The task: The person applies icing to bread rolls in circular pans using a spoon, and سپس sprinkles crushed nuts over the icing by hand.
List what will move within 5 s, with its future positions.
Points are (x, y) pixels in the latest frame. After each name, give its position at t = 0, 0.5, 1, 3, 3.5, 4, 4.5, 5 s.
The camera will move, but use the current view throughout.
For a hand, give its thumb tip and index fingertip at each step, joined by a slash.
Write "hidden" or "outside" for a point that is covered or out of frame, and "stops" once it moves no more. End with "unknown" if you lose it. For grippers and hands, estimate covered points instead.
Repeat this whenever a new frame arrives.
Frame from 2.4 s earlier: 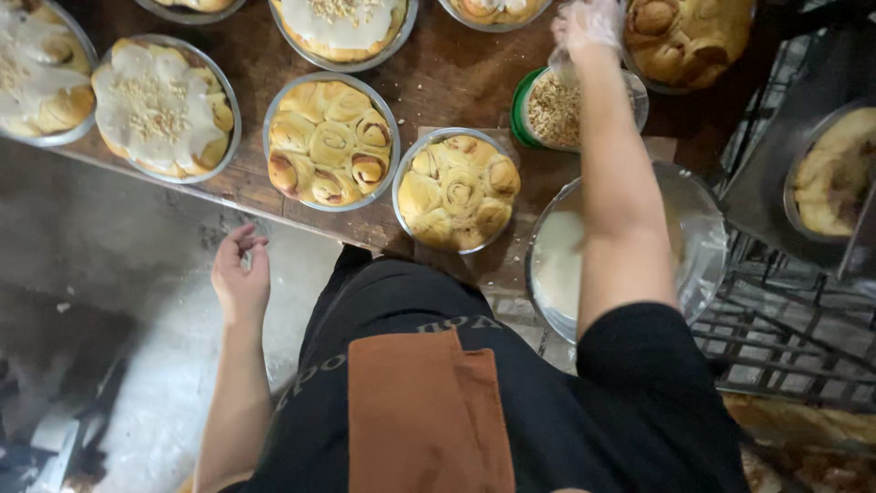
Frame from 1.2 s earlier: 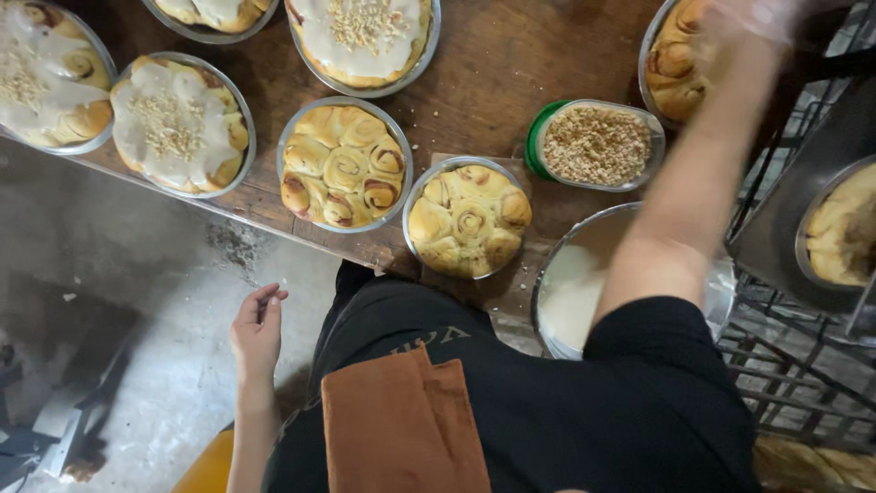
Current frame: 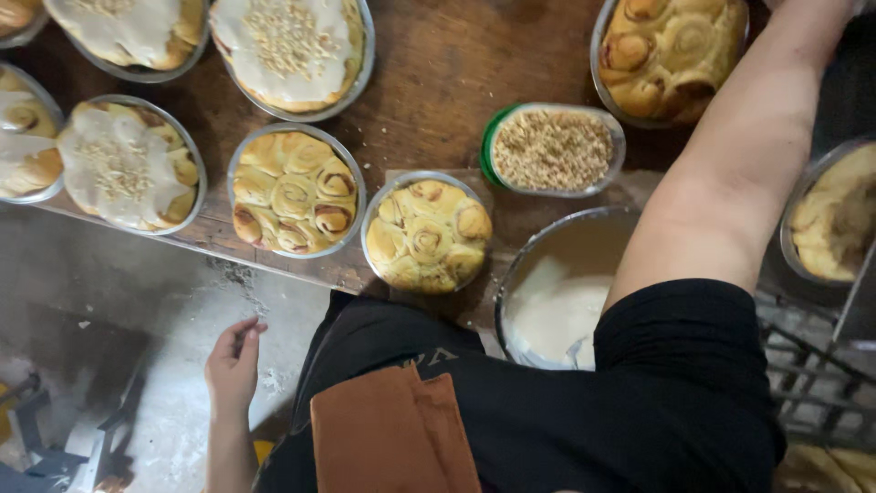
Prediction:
small round pan of golden bread rolls: (427, 233) (427, 233) (427, 233) (427, 233) (427, 233) (403, 275) (411, 272) (425, 304)
metal spoon: (572, 356) (572, 356) (572, 356) (572, 356) (586, 350) (601, 400) (556, 368) (428, 377)
round pan of browned bread rolls: (671, 52) (645, 53) hidden hidden hidden hidden hidden hidden
left hand: (251, 331)/(251, 319) (253, 320)/(254, 308) (270, 288)/(270, 274) (260, 292)/(259, 270) (329, 334)/(336, 320) (385, 327)/(385, 314) (366, 319)/(364, 307) (378, 350)/(380, 334)

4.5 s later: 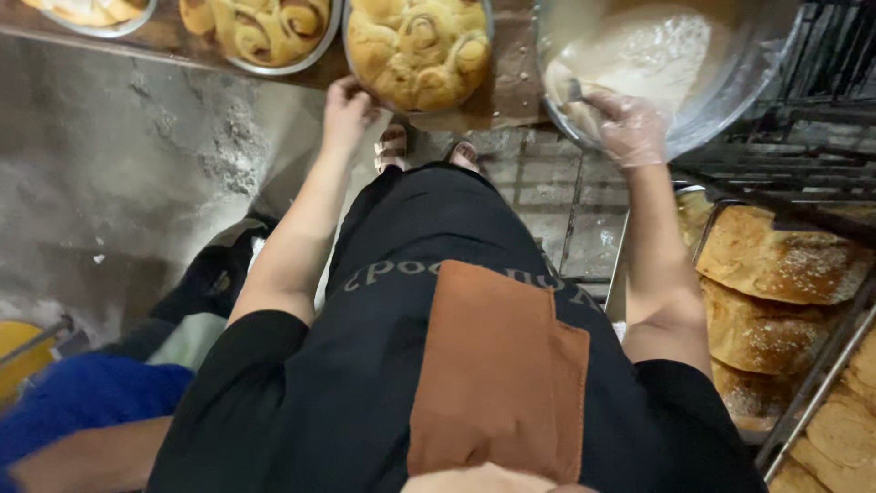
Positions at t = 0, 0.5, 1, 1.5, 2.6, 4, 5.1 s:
small round pan of golden bread rolls: (419, 47) (432, 58) (417, 73) (442, 75) (391, 28) (375, 30) (390, 30)
metal spoon: (580, 95) (437, 32) (392, 75) (411, 109) (415, 14) (503, 73) (382, 59)
left hand: (366, 96)/(365, 84) (378, 102)/(381, 88) (352, 86)/(356, 77) (377, 27)/(377, 27) (362, 90)/(355, 71) (312, 48)/(300, 26) (353, 69)/(356, 49)
right hand: (587, 117)/(589, 101) (484, 68)/(471, 49) (449, 110)/(426, 91) (457, 143)/(441, 115) (474, 46)/(459, 19) (538, 99)/(529, 86) (440, 67)/(426, 68)

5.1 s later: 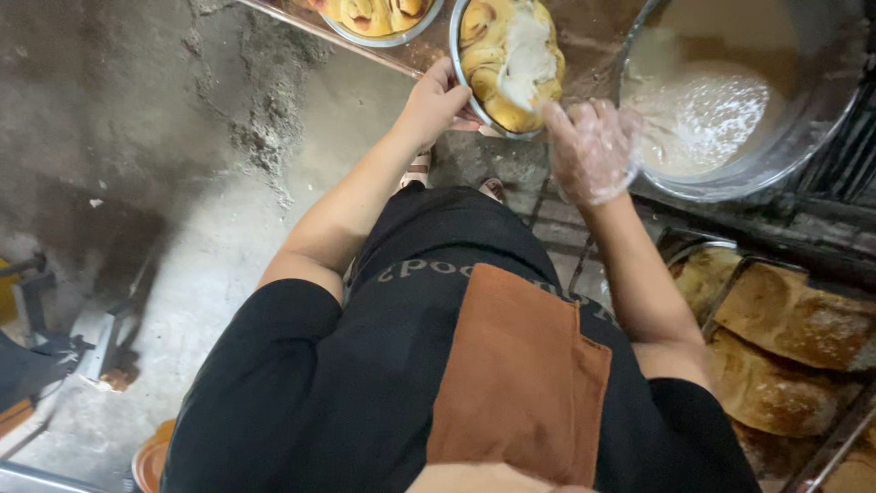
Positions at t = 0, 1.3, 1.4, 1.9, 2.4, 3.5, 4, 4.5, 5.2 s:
small round pan of golden bread rolls: (508, 60) (514, 34) (511, 36) (523, 47) (529, 55) (540, 44) (536, 58) (538, 67) (525, 39)
metal spoon: (528, 99) (550, 42) (541, 68) (531, 91) (562, 118) (569, 89) (538, 105) (543, 88) (551, 62)
left hand: (470, 92)/(475, 72) (483, 84)/(483, 69) (483, 82)/(484, 67) (485, 81)/(488, 66) (485, 70)/(485, 61) (501, 87)/(500, 71) (500, 82)/(501, 65) (476, 56)/(477, 43) (487, 84)/(484, 71)
right hand: (567, 112)/(552, 110) (587, 69)/(589, 80) (580, 82)/(569, 87) (578, 103)/(561, 93) (600, 130)/(579, 118) (606, 105)/(593, 93) (586, 122)/(578, 114) (653, 141)/(642, 125) (582, 81)/(571, 81)

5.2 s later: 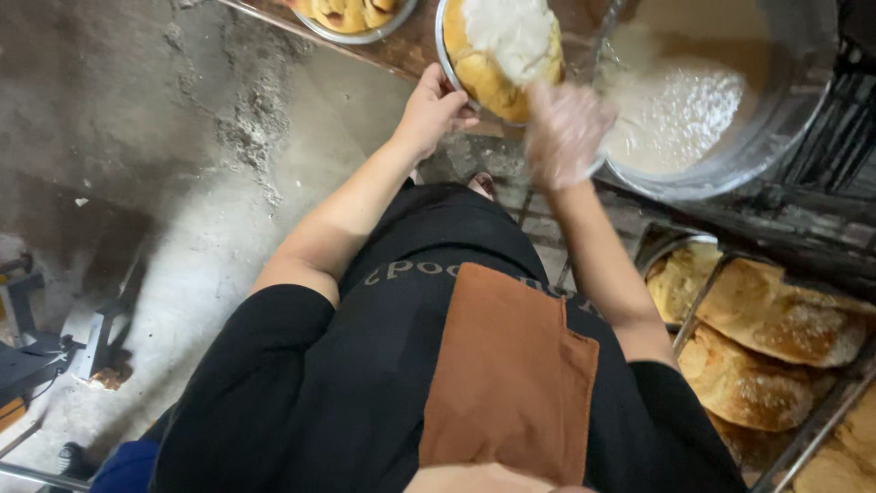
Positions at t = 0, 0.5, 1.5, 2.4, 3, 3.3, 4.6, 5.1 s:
small round pan of golden bread rolls: (501, 49) (493, 58) (503, 63) (490, 56) (481, 61) (484, 66) (484, 50) (481, 50)
metal spoon: (526, 75) (501, 98) (608, 118) (498, 67) (504, 105) (625, 90) (514, 74) (512, 94)
left hand: (464, 95)/(460, 81) (463, 106)/(464, 85) (440, 102)/(443, 83) (455, 101)/(457, 80) (432, 83)/(434, 69) (411, 79)/(412, 56) (444, 99)/(447, 76) (436, 86)/(439, 65)
right hand: (556, 95)/(546, 95) (538, 115)/(526, 111) (615, 139)/(617, 130) (542, 92)/(525, 85) (544, 135)/(525, 122) (623, 109)/(645, 110) (542, 97)/(525, 85) (538, 117)/(529, 109)

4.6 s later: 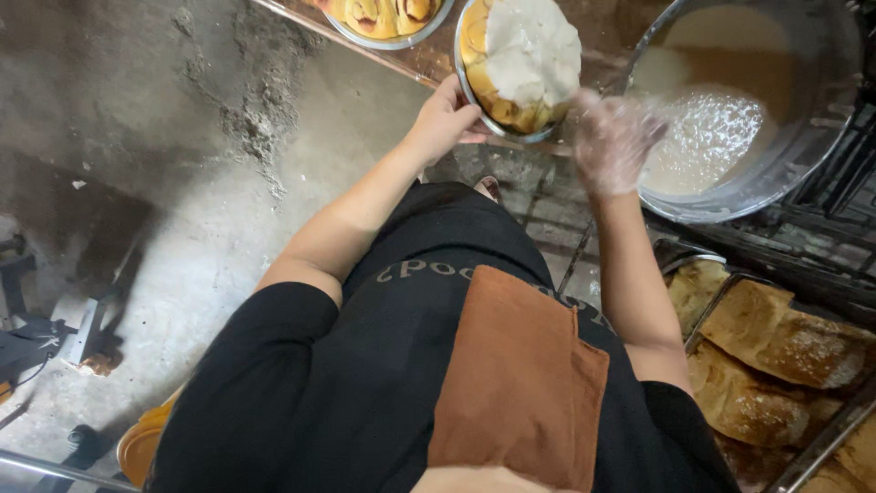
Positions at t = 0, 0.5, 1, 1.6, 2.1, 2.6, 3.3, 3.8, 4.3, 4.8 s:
small round pan of golden bread rolls: (519, 63) (517, 62) (511, 65) (502, 47) (504, 45) (496, 56) (511, 39) (536, 27) outside (560, 12)
metal spoon: (567, 99) (560, 116) (544, 103) (632, 92) (501, 110) (465, 84) (656, 191) (668, 198) (679, 206) (679, 206)
left hand: (477, 110)/(481, 87) (471, 97)/(475, 76) (462, 80)/(464, 66) (447, 96)/(443, 75) (469, 100)/(470, 82) (461, 111)/(463, 92) (461, 70)/(468, 51) (467, 68)/(478, 46) (478, 58)/(491, 27) (484, 61)/(493, 44)
right hand: (580, 117)/(565, 104) (574, 136)/(565, 127) (571, 135)/(559, 124) (641, 119)/(634, 103) (534, 117)/(528, 110) (495, 122)/(492, 98) (673, 183)/(690, 215) outside outside outside

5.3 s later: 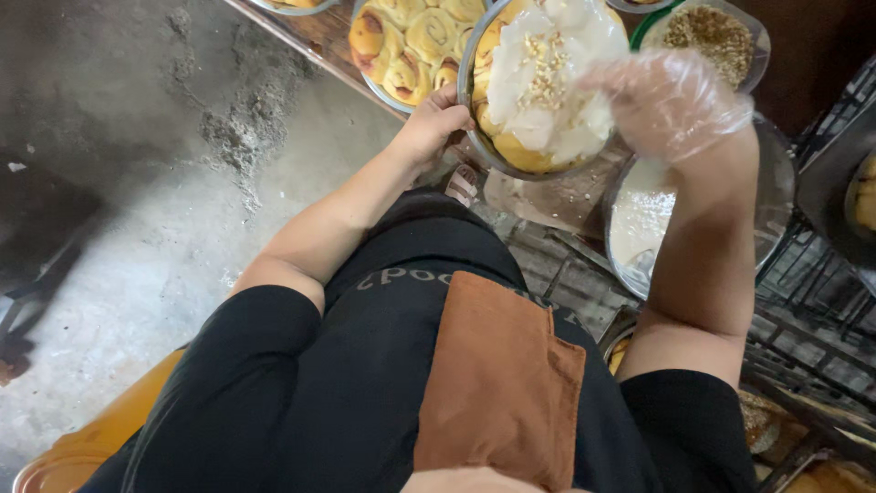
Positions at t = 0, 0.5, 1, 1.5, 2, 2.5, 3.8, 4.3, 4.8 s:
small round pan of golden bread rolls: (542, 85) (547, 84) (538, 72) (544, 76) (557, 89) (538, 78) outside outside outside
left hand: (470, 118)/(483, 102) (472, 119)/(482, 103) (464, 118)/(477, 100) (476, 115)/(482, 102) (485, 122)/(493, 108) (467, 112)/(473, 98) (457, 89)/(460, 84) (430, 101)/(425, 92) (397, 106)/(400, 93)
right hand: (611, 69)/(585, 74) (681, 55)/(669, 52) (679, 58)/(693, 51) (703, 45)/(706, 37) (567, 75)/(562, 81) (625, 100)/(597, 96) outside outside (726, 52)/(719, 59)

